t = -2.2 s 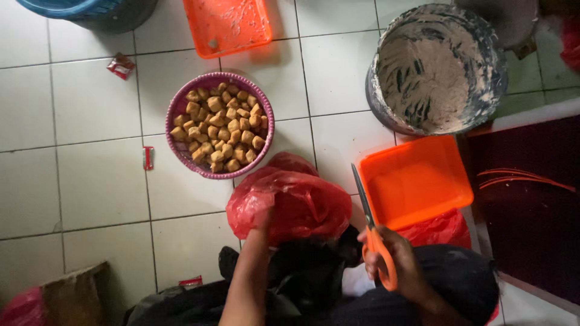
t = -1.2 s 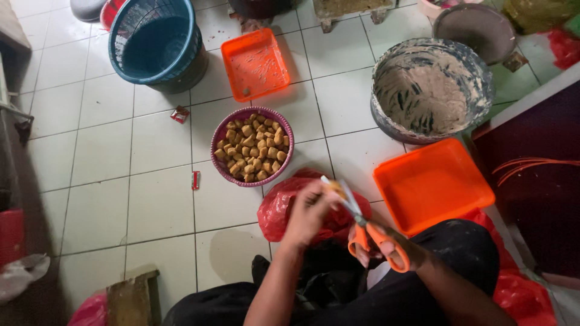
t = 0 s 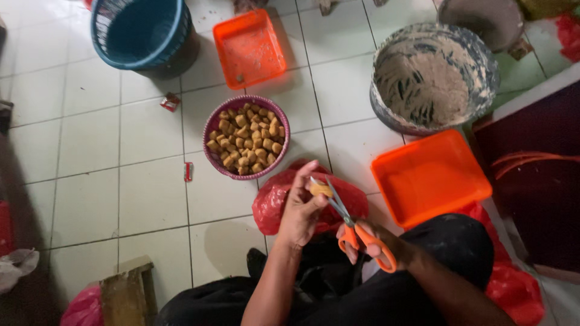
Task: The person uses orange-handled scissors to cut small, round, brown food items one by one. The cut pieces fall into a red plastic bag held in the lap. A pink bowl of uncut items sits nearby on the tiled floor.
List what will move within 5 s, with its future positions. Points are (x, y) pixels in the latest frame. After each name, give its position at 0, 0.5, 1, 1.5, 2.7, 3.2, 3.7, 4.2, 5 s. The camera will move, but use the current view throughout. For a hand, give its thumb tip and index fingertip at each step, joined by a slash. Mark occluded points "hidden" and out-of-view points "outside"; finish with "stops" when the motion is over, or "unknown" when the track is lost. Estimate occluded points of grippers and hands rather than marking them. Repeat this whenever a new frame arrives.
orange-handled scissors: (350, 223) (369, 214) (362, 218) (344, 201) (346, 225) (345, 233) (349, 214) (377, 190) (351, 213)
fried tofu puff: (321, 190) (249, 151) hidden hidden hidden hidden hidden hidden hidden
fried tofu puff: hidden hidden hidden hidden (298, 183) (287, 183) (291, 176) (358, 205) (321, 191)
fried tofu puff: hidden hidden hidden hidden (297, 200) (300, 195) (319, 204) (341, 214) (310, 203)
left hand: (323, 193)/(313, 163) (263, 165)/(247, 156) (307, 213)/(300, 214) (303, 201)/(296, 206) (282, 179)/(309, 178) (277, 182)/(293, 178) (288, 178)/(298, 177) (360, 212)/(357, 197) (321, 193)/(323, 196)
right hand: (372, 251)/(339, 237) (375, 240)/(363, 229) (365, 240)/(358, 232) (346, 221)/(344, 215) (377, 243)/(349, 246) (376, 253)/(353, 250) (354, 234)/(349, 218) (366, 208)/(364, 205) (354, 233)/(349, 230)

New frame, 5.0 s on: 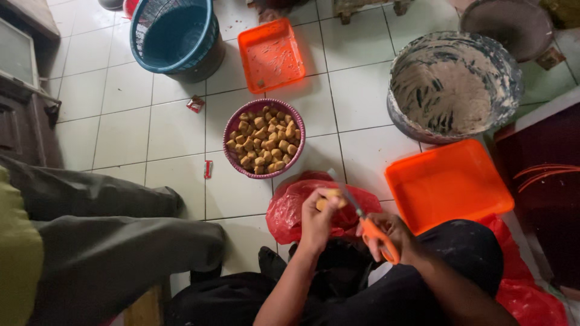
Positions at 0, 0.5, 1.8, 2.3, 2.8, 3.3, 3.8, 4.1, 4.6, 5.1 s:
orange-handled scissors: (362, 217) (355, 220) (389, 217) (392, 218) (378, 196) (358, 214) (357, 230) (366, 210) (390, 194) (361, 229)
red plastic bag: (317, 208) (317, 208) (321, 221) (306, 219) (315, 211) (310, 210) stops
fried tofu puff: (322, 205) (310, 172) hidden hidden hidden hidden hidden hidden hidden hidden
fried tofu puff: hidden hidden hidden hidden hidden hidden (319, 183) (318, 179) (370, 207) (312, 173)
left hand: (333, 195)/(335, 199) (295, 166)/(306, 153) (363, 238)/(359, 227) (342, 236)/(331, 215) (322, 189)/(318, 189) (318, 182)/(323, 185) (317, 184)/(331, 187) (311, 175)/(325, 182) (370, 212)/(372, 187) (305, 174)/(307, 158)
right hand: (364, 238)/(360, 234) (372, 240)/(351, 238) (389, 242)/(381, 238) (389, 240)/(383, 236) (377, 218)/(372, 216) (366, 232)/(354, 230) (382, 252)/(351, 249) (367, 239)/(364, 229) (380, 212)/(377, 207) (391, 253)/(355, 249)

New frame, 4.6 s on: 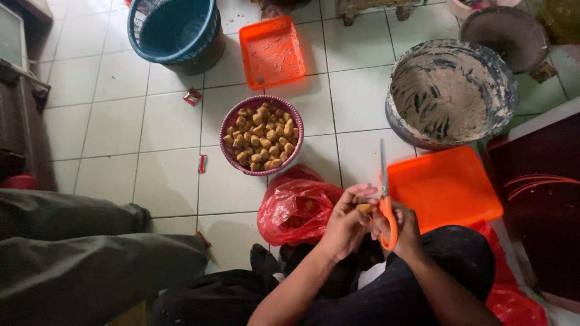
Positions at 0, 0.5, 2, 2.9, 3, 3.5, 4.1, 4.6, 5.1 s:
orange-handled scissors: (385, 197) (356, 230) (365, 217) (357, 228) (357, 229) (354, 225) (362, 217) (368, 229) (372, 251)
red plastic bag: (297, 208) (297, 208) (307, 214) (310, 211) (310, 211) (310, 211) (310, 211) (309, 212) (317, 214)
fried tofu puff: (365, 208) (309, 173) hidden hidden hidden hidden hidden hidden hidden
fried tofu puff: hidden hidden hidden (316, 173) (316, 174) (328, 185) hidden hidden hidden
left hand: (365, 213)/(368, 189) (303, 173)/(304, 157) (321, 213)/(310, 198) (309, 176)/(321, 167) (312, 179)/(322, 171) (324, 189)/(329, 188) (299, 178)/(300, 182) (315, 218)/(312, 220) (337, 229)/(333, 228)
right hand: (374, 214)/(371, 209) (384, 255)/(349, 250) (364, 243)/(361, 235) (381, 254)/(346, 248) (383, 256)/(346, 249) (356, 251)/(352, 242) (357, 238)/(359, 237) (360, 248)/(364, 250) (363, 268)/(369, 270)

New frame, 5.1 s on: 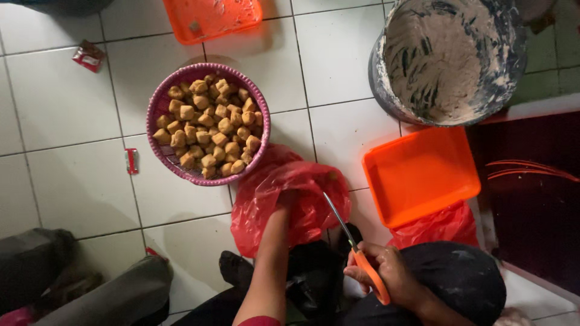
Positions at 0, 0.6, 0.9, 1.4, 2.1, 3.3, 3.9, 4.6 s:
orange-handled scissors: (355, 249) (343, 240) (340, 219) (371, 255) (365, 260) (357, 248) (368, 207) (351, 267)
red plastic bag: (290, 201) (297, 215) (315, 289) stops
fried tofu puff: hidden hidden (311, 180) (287, 177) (316, 218) hidden hidden hidden
fried tofu puff: hidden hidden hidden (261, 192) (286, 228) (270, 188) (276, 150) hidden
fried tofu puff: hidden hidden hidden (289, 206) hidden hidden (265, 170) (268, 213)
left hand: (307, 198)/(303, 196) (318, 208)/(315, 203) (323, 185)/(324, 183) (278, 188)/(278, 171) (315, 228)/(308, 210) (264, 198)/(283, 183) (272, 154)/(278, 145) (267, 218)/(260, 172)
right hand: (348, 270)/(352, 269) (336, 262)/(342, 258) (338, 243)/(344, 239) (392, 304)/(364, 276) (405, 310)/(353, 280) (392, 293)/(349, 262) (375, 246)/(368, 239) (398, 316)/(344, 279)

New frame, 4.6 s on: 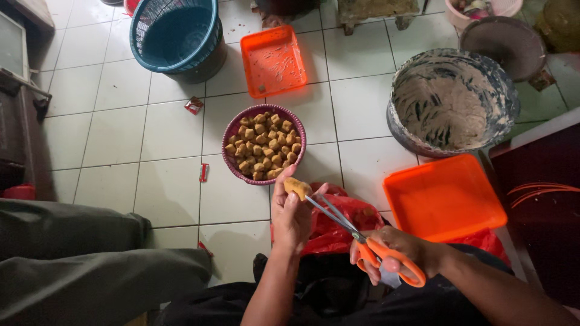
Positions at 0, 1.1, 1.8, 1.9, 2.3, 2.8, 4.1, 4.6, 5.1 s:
orange-handled scissors: (360, 238) (436, 239) (473, 242) (473, 245) (465, 254) (369, 219) (357, 219) (360, 207) (370, 209)
red plastic bag: (331, 222) (322, 236) (319, 244) (319, 243) (315, 248) (323, 226) stops
fried tofu puff: (297, 188) (283, 103) (283, 103) (283, 103) (283, 103) hidden hidden hidden hidden
fried tofu puff: hidden hidden hidden hidden hidden (329, 166) (294, 176) (328, 190) hidden
left hand: (296, 190)/(294, 163) (339, 226)/(339, 232) (355, 277)/(351, 278) (368, 261)/(368, 263) (369, 236)/(369, 232) (326, 173)/(332, 160) (286, 175)/(288, 158) (330, 191)/(324, 169) (321, 201)/(327, 201)
right hand: (393, 262)/(358, 263) (438, 268)/(409, 261) (487, 275)/(436, 264) (487, 280)/(438, 265) (469, 268)/(435, 268) (392, 248)/(363, 242) (380, 238)/(351, 242) (369, 222)/(363, 231) (378, 232)/(369, 230)

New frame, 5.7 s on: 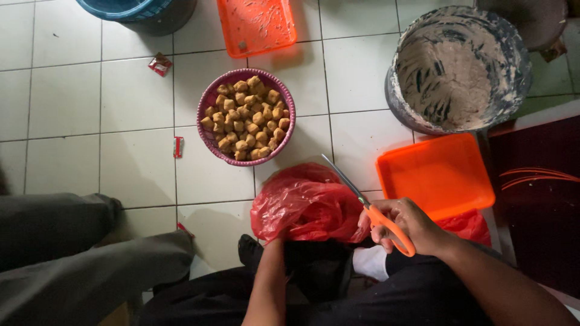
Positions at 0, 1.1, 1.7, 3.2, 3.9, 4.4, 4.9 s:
orange-handled scissors: (367, 205) (364, 207) (366, 194) (377, 203) (353, 207) (344, 181) (355, 165)
fried tofu puff: hidden (300, 146) (330, 170) hidden hidden hidden hidden
fried tofu puff: hidden hidden hidden hidden (332, 191) (326, 190) (336, 173)
fried tofu puff: hidden hidden hidden hidden (336, 200) (335, 201) (312, 197)
left hand: (302, 212)/(300, 209) (295, 150)/(301, 138) (325, 171)/(326, 166) (311, 221)/(312, 212) (339, 210)/(344, 200) (336, 210)/(341, 184) (320, 181)/(331, 175)
right hand: (373, 234)/(366, 229) (388, 235)/(353, 225) (373, 223)/(364, 216) (381, 231)/(373, 223) (352, 233)/(356, 220) (342, 208)/(342, 195) (342, 184)/(345, 182)

